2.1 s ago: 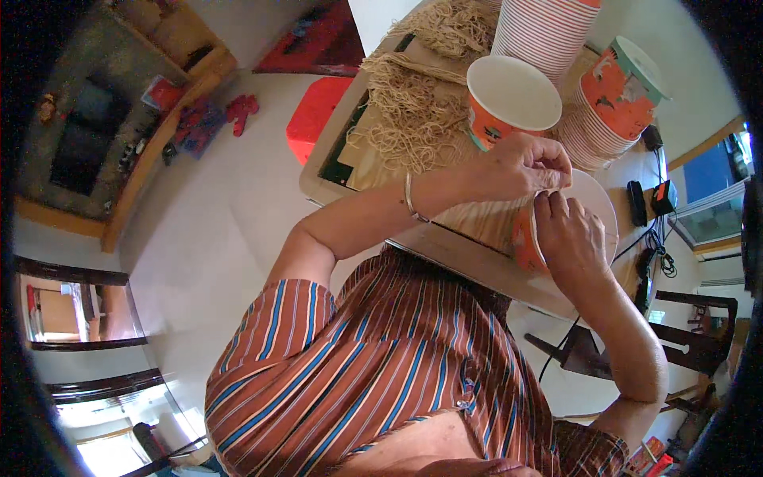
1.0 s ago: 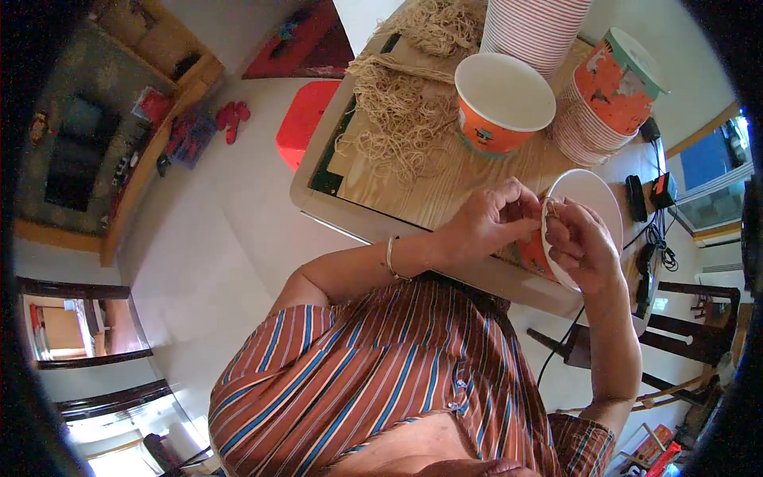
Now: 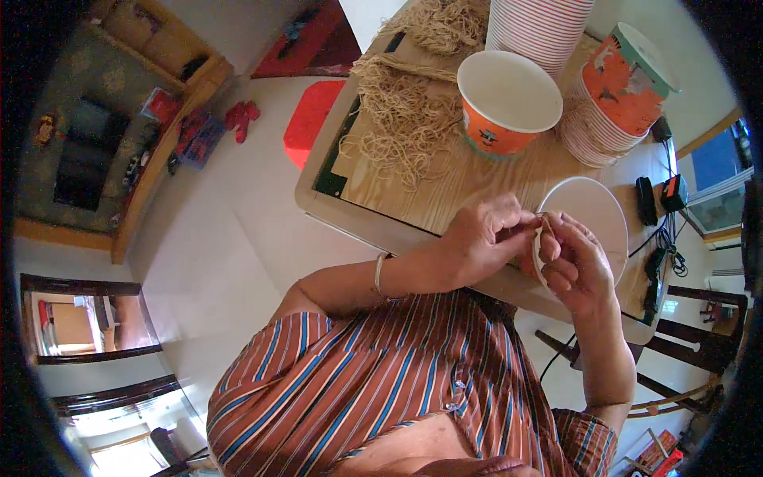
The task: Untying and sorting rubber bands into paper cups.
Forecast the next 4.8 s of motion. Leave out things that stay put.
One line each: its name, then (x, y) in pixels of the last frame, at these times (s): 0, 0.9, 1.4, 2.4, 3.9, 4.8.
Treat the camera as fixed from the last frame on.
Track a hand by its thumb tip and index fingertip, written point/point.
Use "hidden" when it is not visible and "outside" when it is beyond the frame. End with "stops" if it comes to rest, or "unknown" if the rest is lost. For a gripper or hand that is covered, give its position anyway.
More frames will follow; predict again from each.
thin tan string: (545, 219) (540, 230) (538, 231) (529, 232) (518, 236) (521, 231)
left hand: (531, 238)/(538, 222) (524, 238)/(523, 235) (519, 241)/(524, 238) (511, 236)/(514, 238) (505, 245)/(505, 242) (508, 232)/(508, 222)
right hand: (565, 214)/(548, 219) (552, 219)/(540, 225) (551, 222)/(539, 229) (544, 224)/(536, 237) (541, 229)/(536, 237) (532, 232)/(531, 237)

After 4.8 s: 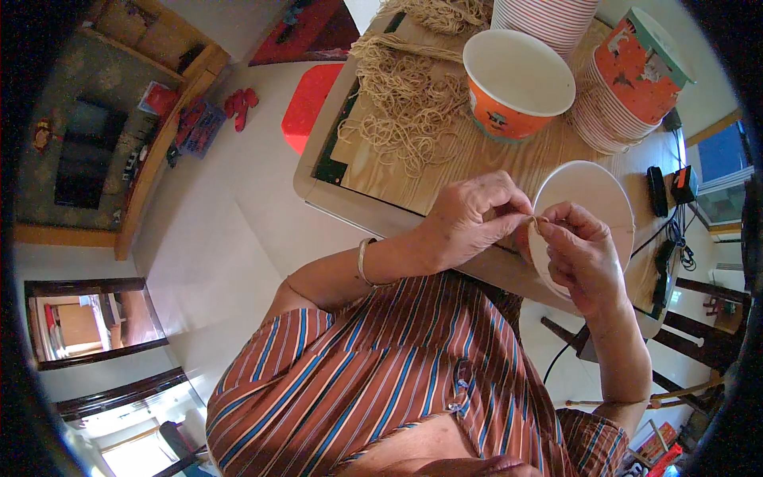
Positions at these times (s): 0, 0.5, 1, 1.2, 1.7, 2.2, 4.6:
left hand: (521, 221)/(521, 210) (526, 219)/(525, 209) (528, 224)/(529, 215) (528, 226)/(529, 218) (529, 228)/(526, 218) (528, 235)/(525, 221) (523, 227)/(528, 223)

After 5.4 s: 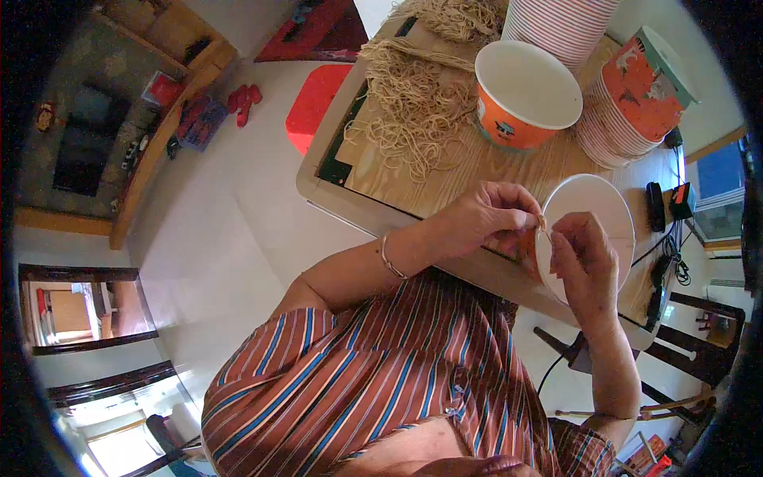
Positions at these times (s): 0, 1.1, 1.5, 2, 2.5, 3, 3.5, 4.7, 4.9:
left hand: (528, 217)/(536, 218) (535, 235)/(540, 230) (542, 238)/(539, 231) (541, 229)/(544, 231) (542, 224)/(545, 226) (542, 229)/(547, 229) (539, 221)/(546, 224) (545, 231)/(546, 229) (544, 232)/(546, 228)
right hand: (556, 239)/(562, 234) (554, 231)/(554, 241) (555, 232)/(554, 244) (549, 250)/(556, 243) (554, 230)/(556, 225) (566, 221)/(560, 233) (561, 248)/(563, 247) (560, 233)/(566, 238) (558, 234)/(567, 241)

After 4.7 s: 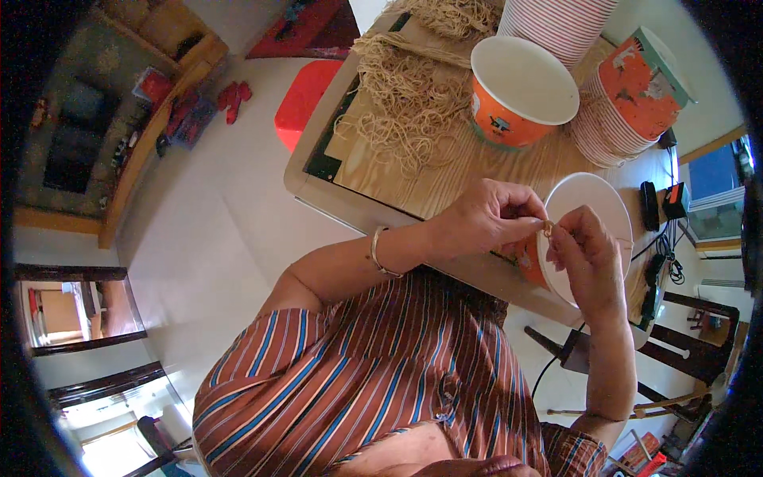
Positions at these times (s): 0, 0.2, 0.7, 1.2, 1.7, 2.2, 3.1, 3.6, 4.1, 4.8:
left hand: (541, 228)/(542, 227) (540, 229)/(542, 226) (538, 231)/(537, 226) (531, 243)/(536, 220) (530, 234)/(530, 224) (526, 231)/(524, 223) (520, 236)/(520, 219) (529, 246)/(530, 232) (525, 247)/(521, 238) (537, 238)/(537, 227)
right hand: (557, 230)/(562, 236) (555, 232)/(563, 239) (555, 232)/(565, 234) (558, 229)/(563, 233) (556, 229)/(561, 233) (559, 231)/(565, 233) (555, 231)/(560, 231) (554, 229)/(561, 231) (555, 238)/(564, 241) (571, 222)/(572, 224)

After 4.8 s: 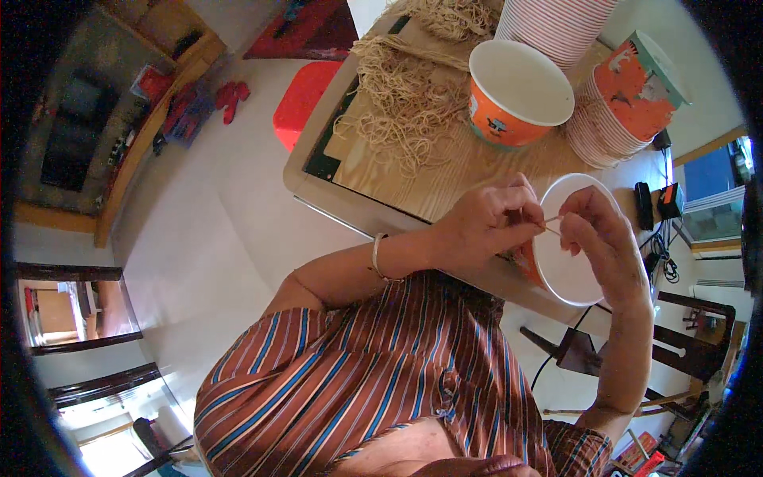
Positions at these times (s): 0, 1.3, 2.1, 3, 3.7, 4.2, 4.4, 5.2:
orange paper cup with white inside: (572, 238) (579, 236) (590, 253) (587, 267) (695, 239) hidden hidden (679, 68)
thin tan string: (552, 224) (571, 228) (583, 204) hidden hidden hidden hidden hidden
left hand: (535, 234)/(535, 224) (539, 237)/(540, 229) (544, 228)/(540, 226) (549, 230)/(544, 222) (675, 202)/(671, 186) unknown
right hand: (568, 219)/(569, 222) (605, 227)/(605, 234) (641, 179)/(634, 185) (628, 274)/(631, 278) (716, 275)/(717, 271) unknown

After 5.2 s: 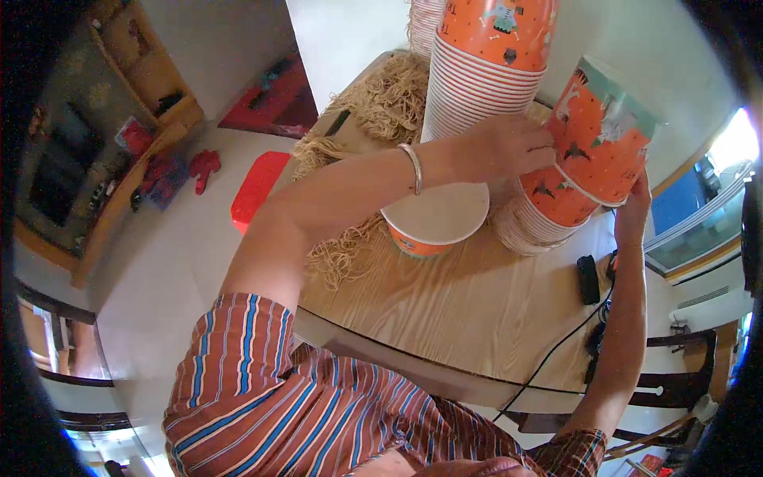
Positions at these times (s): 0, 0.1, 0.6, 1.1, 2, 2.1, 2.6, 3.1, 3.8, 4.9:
orange paper cup with white inside: (601, 134) (601, 135) (600, 143) (598, 149) (596, 159) (596, 159) (597, 152) (595, 153) (595, 158) (586, 164)
left hand: (534, 164)/(546, 156) (529, 166)/(541, 160) (539, 172)/(543, 159) (530, 175)/(539, 166) (520, 187)/(530, 182) (519, 189)/(535, 183) (523, 180)/(533, 176) (519, 191)/(538, 185) (519, 184)/(534, 180) (510, 191)/(524, 186)
right hand: (625, 172)/(631, 153) (620, 172)/(627, 155) (617, 179)/(617, 163) (616, 183)/(614, 174) (612, 191)/(606, 185) (613, 190)/(606, 184) (618, 186)/(611, 181) (607, 186)/(612, 168) (614, 193)/(608, 185) (602, 200)/(596, 188)

